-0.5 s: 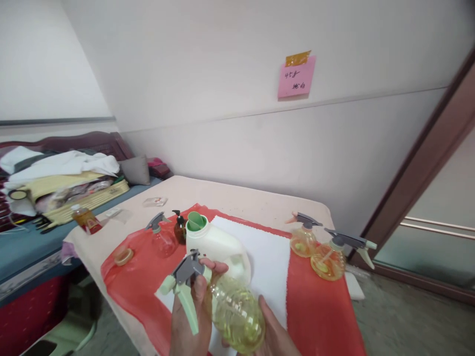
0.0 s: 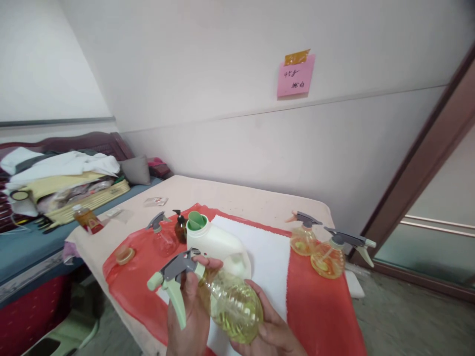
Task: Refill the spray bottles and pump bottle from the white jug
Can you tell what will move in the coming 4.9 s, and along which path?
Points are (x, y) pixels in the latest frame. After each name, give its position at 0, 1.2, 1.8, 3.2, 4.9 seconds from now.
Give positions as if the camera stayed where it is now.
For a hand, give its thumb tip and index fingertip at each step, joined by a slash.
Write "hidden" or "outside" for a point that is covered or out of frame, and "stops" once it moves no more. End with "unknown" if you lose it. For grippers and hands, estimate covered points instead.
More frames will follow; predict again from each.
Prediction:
ribbed yellow spray bottle: (232, 305) (246, 228) (216, 206) (190, 196) (241, 287)
grey and green spray head: (174, 274) (144, 267) (137, 269) (128, 275) (174, 282)
left hand: (191, 270)/(197, 259) (160, 257)/(168, 258) (151, 255)/(161, 253) (145, 259)/(157, 259) (190, 274)/(193, 261)
right hand: (261, 323)/(245, 280) (257, 220)/(253, 220) (212, 197)/(227, 186) (177, 192)/(190, 172) unknown

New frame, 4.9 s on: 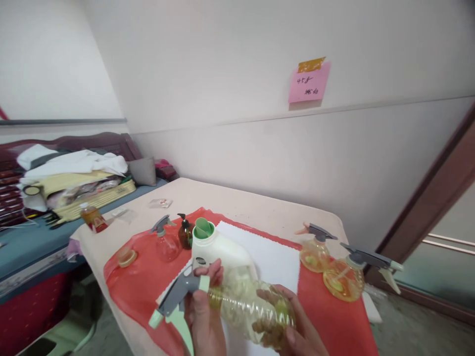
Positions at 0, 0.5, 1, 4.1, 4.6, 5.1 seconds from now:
ribbed yellow spray bottle: (252, 310) (259, 313) (249, 326) (181, 252) stops
grey and green spray head: (179, 297) (183, 298) (185, 295) (172, 234) stops
left hand: (197, 290)/(199, 274) (202, 292)/(206, 279) (205, 289)/(209, 279) (175, 281)/(156, 268) (352, 276)/(332, 257) (355, 265)/(355, 264)

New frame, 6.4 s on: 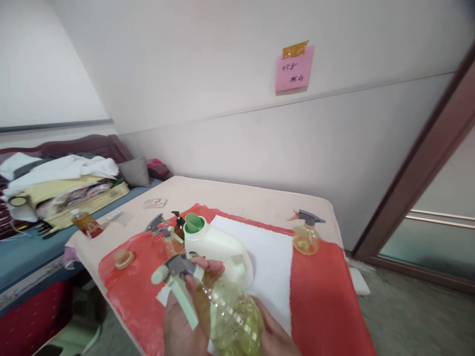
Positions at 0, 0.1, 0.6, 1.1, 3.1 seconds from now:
ribbed yellow spray bottle: (232, 316) (233, 314) (241, 308) (253, 257) (259, 250)
grey and green spray head: (176, 272) (174, 270) (128, 274) (118, 271) (121, 273)
left hand: (190, 271)/(200, 265) (187, 269)/(196, 262) (134, 272)/(160, 258) (128, 267)/(151, 258) (132, 267)/(153, 259)

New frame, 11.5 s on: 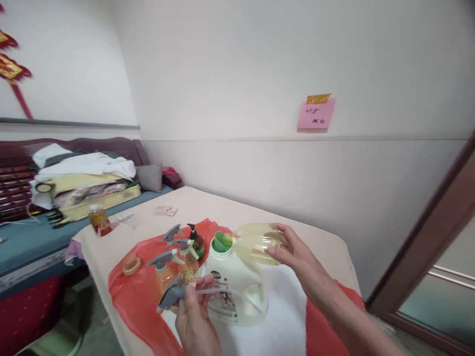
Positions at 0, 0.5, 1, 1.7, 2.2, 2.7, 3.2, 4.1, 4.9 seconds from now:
smooth yellow spray bottle: (257, 243) (230, 222) (223, 218) (294, 303) (282, 317) (284, 329) (282, 325) (280, 323) (277, 330)
grey and pink spray head: (174, 295) (175, 293) (173, 291) (168, 298) (194, 304) (218, 304) (216, 304) (216, 288) (223, 291)
left hand: (189, 284)/(200, 281) (188, 282)/(201, 278) (184, 282)/(199, 278) (182, 286)/(194, 280) (209, 294)/(219, 286) (234, 296)/(243, 293) (230, 298)/(237, 286) (230, 288)/(238, 287) (236, 290)/(246, 290)
right hand: (268, 243)/(267, 228) (227, 218)/(235, 197) (219, 212)/(225, 199) (320, 302)/(302, 288) (312, 317)/(295, 296) (316, 347)/(298, 306) (314, 341)/(297, 307) (312, 353)/(301, 304) outside/(299, 312)

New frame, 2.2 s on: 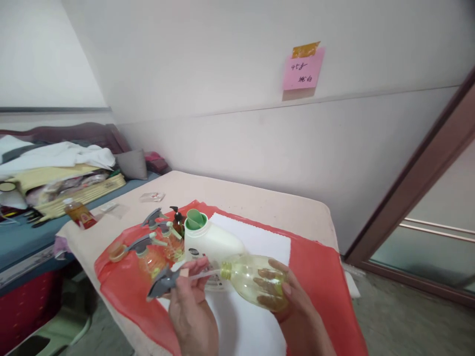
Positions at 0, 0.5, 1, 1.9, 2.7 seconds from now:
smooth yellow spray bottle: (258, 282) (255, 293) (253, 290) (252, 288) (249, 295)
grey and pink spray head: (165, 283) (190, 280) (187, 280) (190, 264) (197, 267)
left hand: (180, 272)/(194, 263) (206, 270)/(218, 265) (200, 274)/(213, 260) (205, 263)/(215, 261) (210, 264)/(223, 262)
right hand: (284, 278)/(272, 261) (282, 306)/(272, 271) (282, 301)/(271, 271) (278, 313)/(275, 268) (270, 322)/(273, 276)

